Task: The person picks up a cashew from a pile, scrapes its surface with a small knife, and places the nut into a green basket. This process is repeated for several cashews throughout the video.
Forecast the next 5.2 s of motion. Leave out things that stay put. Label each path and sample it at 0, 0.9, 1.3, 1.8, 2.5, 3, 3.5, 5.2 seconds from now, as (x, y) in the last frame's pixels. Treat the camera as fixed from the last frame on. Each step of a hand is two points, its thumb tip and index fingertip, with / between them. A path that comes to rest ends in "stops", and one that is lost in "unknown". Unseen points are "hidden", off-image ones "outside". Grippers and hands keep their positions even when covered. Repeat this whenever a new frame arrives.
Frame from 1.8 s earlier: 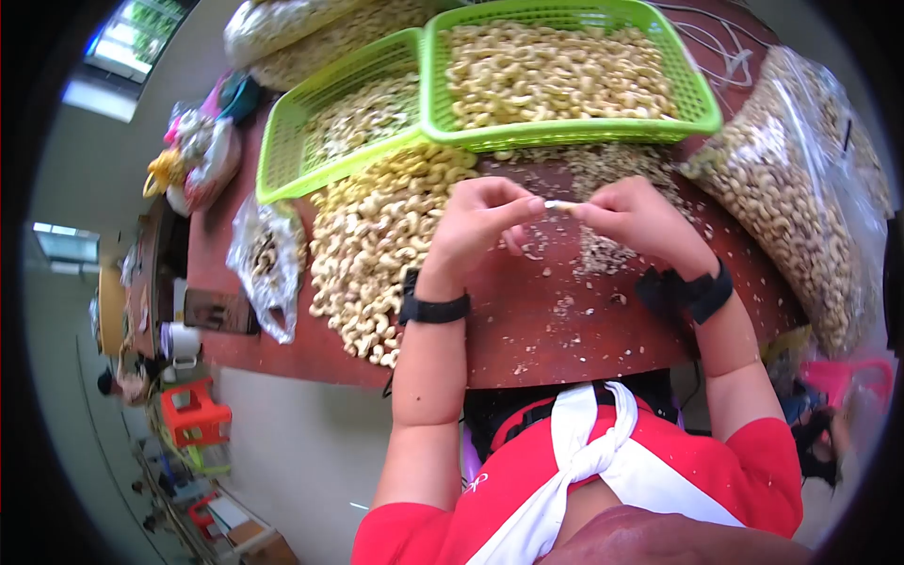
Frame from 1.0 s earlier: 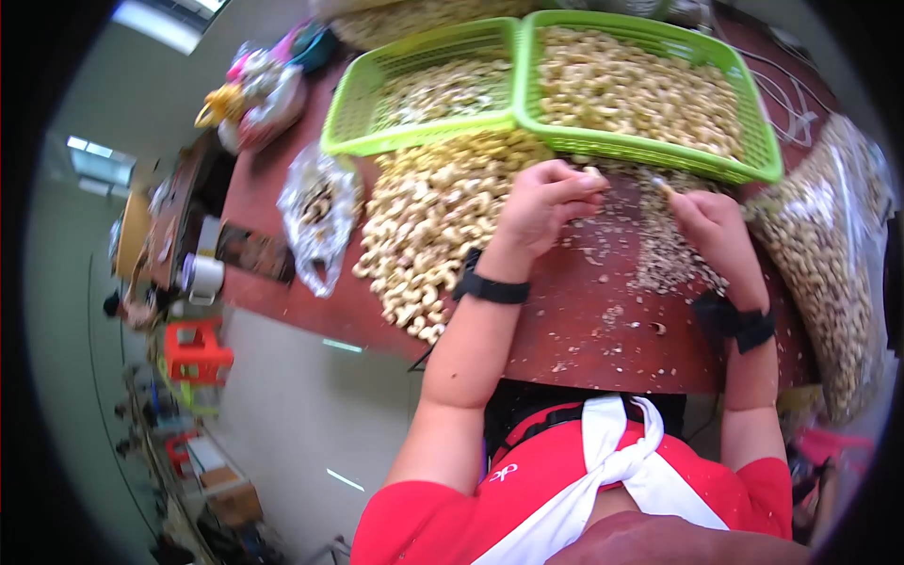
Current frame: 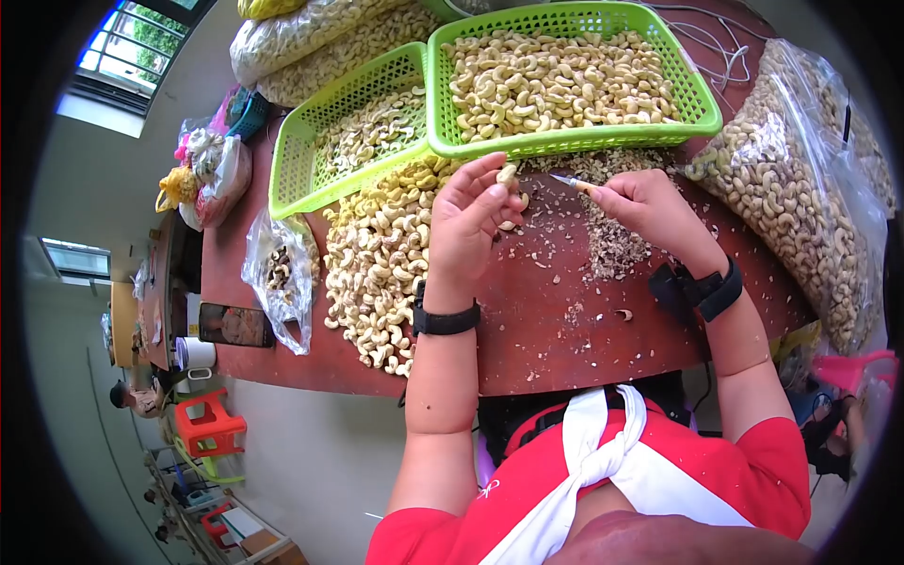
left hand: (503, 191)/(502, 161) (514, 222)/(505, 210) (514, 224)/(505, 222) (517, 212)/(515, 201) (518, 211)/(516, 181) (519, 217)/(517, 180) stops
right hand: (595, 195)/(620, 214) (602, 188)/(627, 207) (593, 190)/(620, 212) (595, 187)/(620, 211) (596, 192)/(618, 220) (592, 199)/(614, 223) (590, 201)/(615, 225) (587, 206)/(610, 229)

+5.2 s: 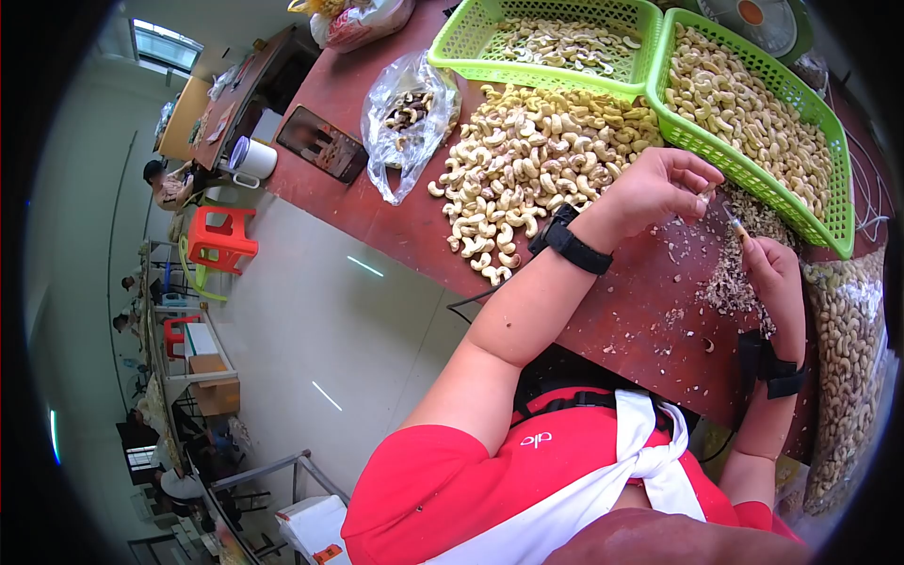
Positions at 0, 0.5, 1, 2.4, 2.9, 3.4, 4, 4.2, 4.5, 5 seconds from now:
cashew nut: (706, 194) (706, 194) (705, 193) (721, 208) stops
left hand: (703, 211)/(716, 179) (702, 211)/(715, 179) (701, 208)/(714, 178) (715, 228)/(730, 194) (721, 232)/(733, 200) (718, 232)/(728, 210) (718, 231)/(732, 200) (720, 229)/(730, 208) (720, 227)/(728, 213) (714, 234)/(731, 200)

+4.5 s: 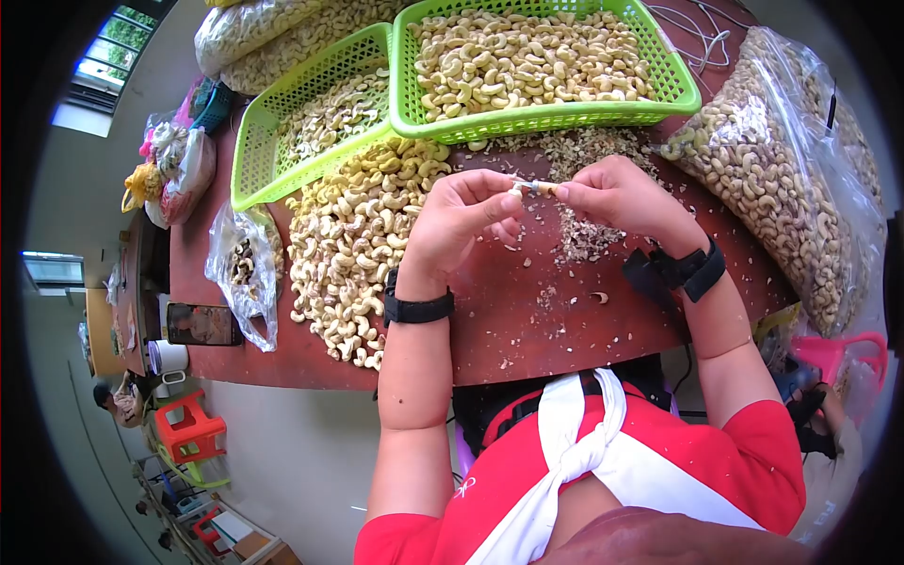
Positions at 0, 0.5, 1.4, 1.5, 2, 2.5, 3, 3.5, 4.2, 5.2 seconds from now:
small paring knife: (545, 188) (538, 201) (542, 195) (545, 190) (547, 178) (562, 167) (555, 163) (542, 165) (528, 185) (533, 172)
cashew nut: (517, 188) (512, 187) (520, 191) (521, 194) (508, 180) (488, 177) (489, 172) (490, 166) (490, 161) (497, 161)
left hand: (513, 202)/(520, 179) (516, 210)/(516, 164) (524, 210)/(523, 184) (524, 212)/(524, 189) (513, 185)/(518, 170) (487, 174)/(488, 162) (488, 176)/(485, 155) (497, 192)/(488, 144) (494, 190)/(482, 136) (500, 177)/(498, 150)
right hand: (555, 192)/(590, 221) (549, 205)/(588, 229) (554, 197)/(592, 223) (557, 196)/(593, 221) (564, 181)/(595, 209) (571, 167)/(596, 198) (566, 164)/(590, 194) (551, 169)/(579, 199) (539, 191)/(572, 219) (542, 182)/(568, 204)

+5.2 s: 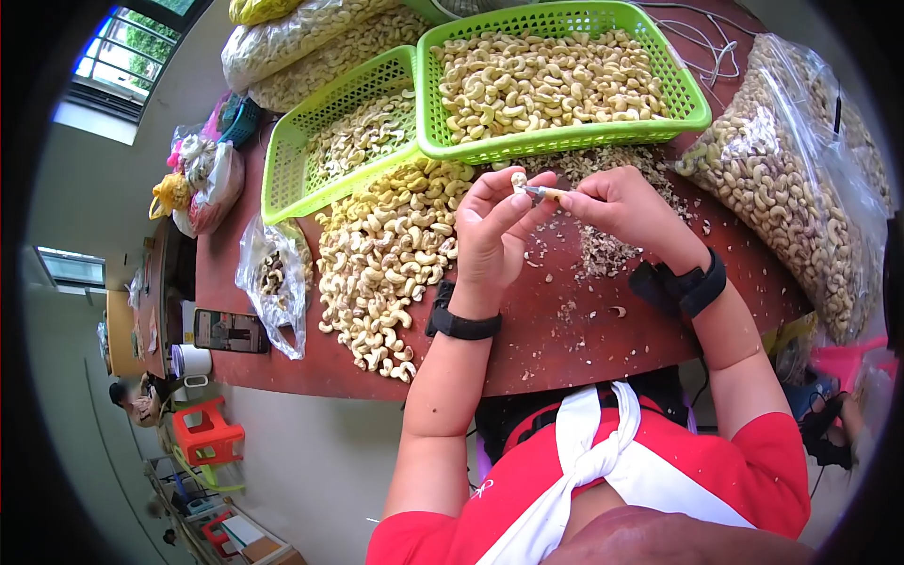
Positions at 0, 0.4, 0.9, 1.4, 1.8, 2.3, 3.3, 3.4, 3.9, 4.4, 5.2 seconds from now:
small paring knife: (552, 192) (556, 189) (552, 190) (554, 190) (546, 185) (538, 178) (527, 187) (528, 185) (529, 186) (531, 186) (537, 183)
cashew nut: (518, 182) (524, 177) (522, 181) (519, 173) (504, 184) (483, 176) (487, 167) (488, 166) (489, 168) (493, 168) (503, 175)
left hand: (521, 197)/(519, 171) (523, 198)/(523, 166) (513, 189)/(524, 173) (516, 198)/(515, 158) (499, 199)/(501, 172) (489, 193)/(478, 168) (499, 190)/(478, 153) (499, 190)/(479, 154) (500, 189)/(481, 153) (505, 191)/(485, 153) (514, 195)/(500, 161)
right hand: (561, 201)/(586, 222) (566, 197)/(591, 222) (565, 199)/(591, 217) (569, 197)/(598, 222) (558, 190)/(586, 217) (554, 183)/(581, 211) (542, 195)/(568, 217) (541, 194)/(566, 216) (541, 195)/(564, 217) (542, 194)/(563, 218) (546, 190)/(573, 216)

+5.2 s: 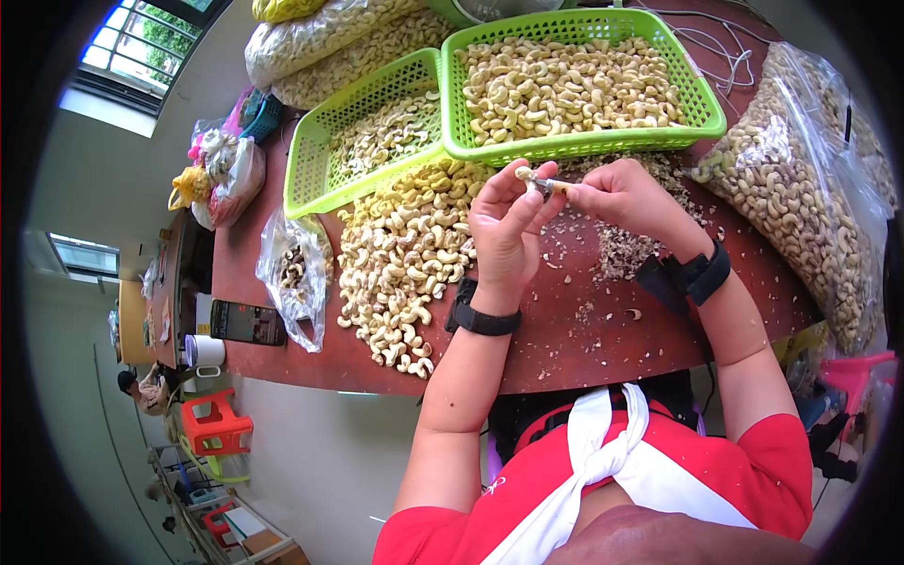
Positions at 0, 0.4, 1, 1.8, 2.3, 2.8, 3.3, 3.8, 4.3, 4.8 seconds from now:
left hand: (537, 196)/(525, 163) (520, 193)/(532, 171) (527, 194)/(516, 161) (532, 196)/(514, 162) (538, 195)/(529, 170) (519, 183)/(514, 168) (520, 185)/(515, 181) (525, 188)/(522, 173) (530, 189)/(530, 168) (524, 186)/(528, 164)

